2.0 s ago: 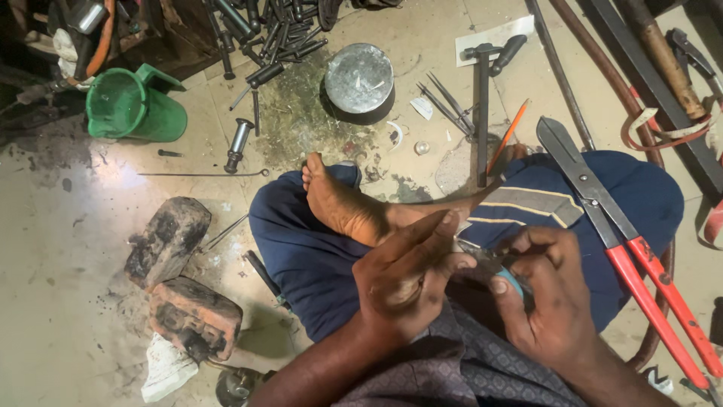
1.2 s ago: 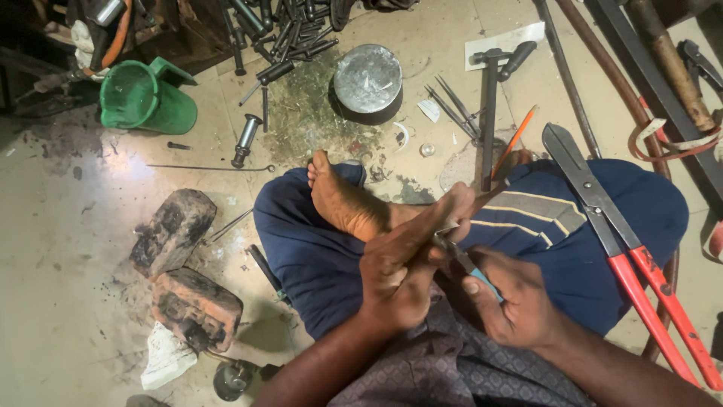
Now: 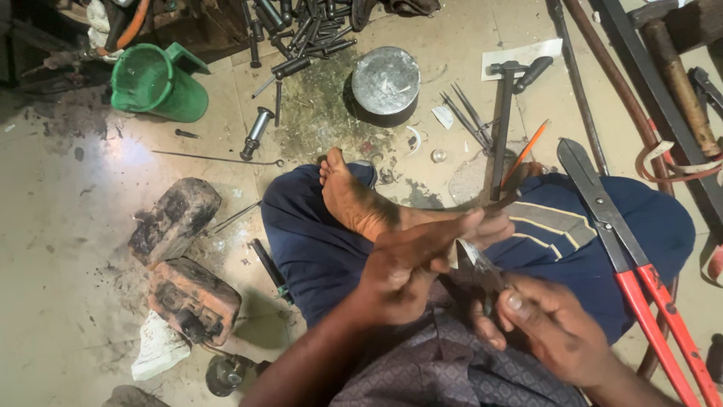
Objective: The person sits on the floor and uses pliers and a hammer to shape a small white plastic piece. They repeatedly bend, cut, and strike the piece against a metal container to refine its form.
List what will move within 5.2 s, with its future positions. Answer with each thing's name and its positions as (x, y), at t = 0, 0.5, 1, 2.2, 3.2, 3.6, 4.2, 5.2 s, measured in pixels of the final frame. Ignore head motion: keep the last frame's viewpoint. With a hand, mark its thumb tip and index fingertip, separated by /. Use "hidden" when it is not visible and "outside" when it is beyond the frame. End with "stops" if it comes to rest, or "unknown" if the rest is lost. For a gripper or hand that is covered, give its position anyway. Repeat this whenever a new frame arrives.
small white cone-shaped piece: (463, 252) (448, 244) (436, 232) (381, 87) stops
blue-handled pliers: (490, 285) (477, 281) (471, 271) (488, 276) (488, 276) hidden hidden hidden
small metal hammer: (502, 124) (502, 124) (502, 124) (494, 112) (425, 100) (426, 98) (420, 98) (442, 86)
left hand: (439, 263)/(463, 224) (442, 250)/(453, 215) (435, 252)/(445, 194) (388, 89)/(383, 71) (392, 88)/(381, 79) stops
right hand: (511, 296)/(494, 322) (476, 294)/(465, 309) (476, 287)/(469, 308) (489, 140)/(502, 120) (430, 116)/(425, 85) (430, 116)/(427, 86) (425, 111)/(426, 82) (430, 105)/(435, 74)

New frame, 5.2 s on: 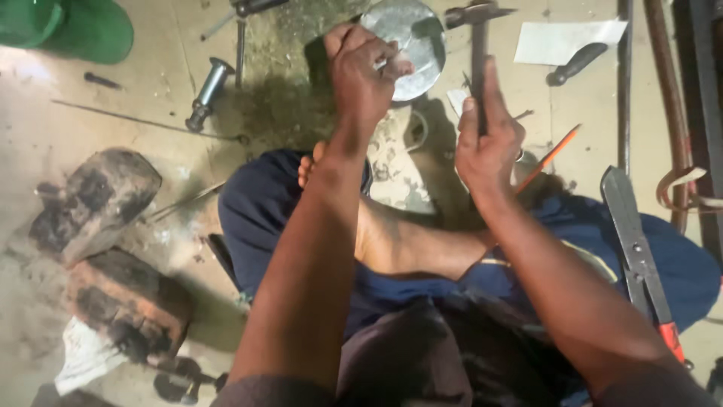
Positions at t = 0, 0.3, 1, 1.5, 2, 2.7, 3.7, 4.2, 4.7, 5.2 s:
small white cone-shaped piece: (390, 59) (393, 61) (393, 62) (396, 71) (408, 199) (371, 73) (369, 72) (369, 77) (365, 77) (379, 77)
small metal hammer: (478, 77) (444, 88) (450, 95) (525, 146) (441, 274) (443, 120) (417, 111) (435, 110) (455, 115) (437, 135)
left hand: (409, 69)/(391, 56) (405, 68)/(389, 56) (403, 66)/(394, 55) (396, 78)/(404, 53) (381, 194)/(405, 182) (376, 82)/(379, 55) (379, 79)/(375, 60) (376, 81)/(375, 62) (380, 82)/(372, 56) (383, 85)/(374, 76)
right hand: (461, 105)/(477, 64) (450, 116)/(460, 76) (451, 114)/(462, 74) (519, 193)/(538, 144) (457, 290)/(450, 270) (448, 145)/(454, 107) (432, 129)/(442, 92) (424, 134)/(432, 99) (443, 133)/(460, 95) (436, 148)/(455, 113)

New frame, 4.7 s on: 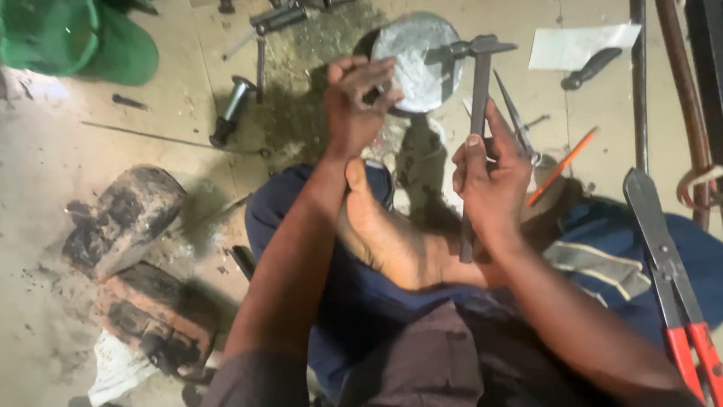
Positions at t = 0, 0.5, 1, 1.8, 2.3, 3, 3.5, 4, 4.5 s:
small white cone-shaped piece: (386, 90) (400, 90) (403, 93) (395, 94) (394, 95) (415, 201) outside (528, 397) (410, 172)
small metal hammer: (477, 124) (460, 145) (480, 139) (440, 146) (459, 149) (520, 304) (570, 308) (565, 323) (519, 323)
left hand: (401, 94)/(393, 70) (404, 97)/(395, 89) (404, 95)/(396, 96) (396, 94)/(390, 97) (396, 96)/(390, 88) (399, 221)/(432, 192) outside outside/(551, 376) (413, 185)/(412, 159)
right hand: (466, 142)/(482, 105) (460, 158)/(477, 123) (459, 151)/(471, 117) (444, 157)/(453, 123) (452, 166)/(463, 130) (558, 337)/(530, 312) (553, 336)/(561, 313) (558, 338)/(566, 312) (530, 350)/(537, 323)

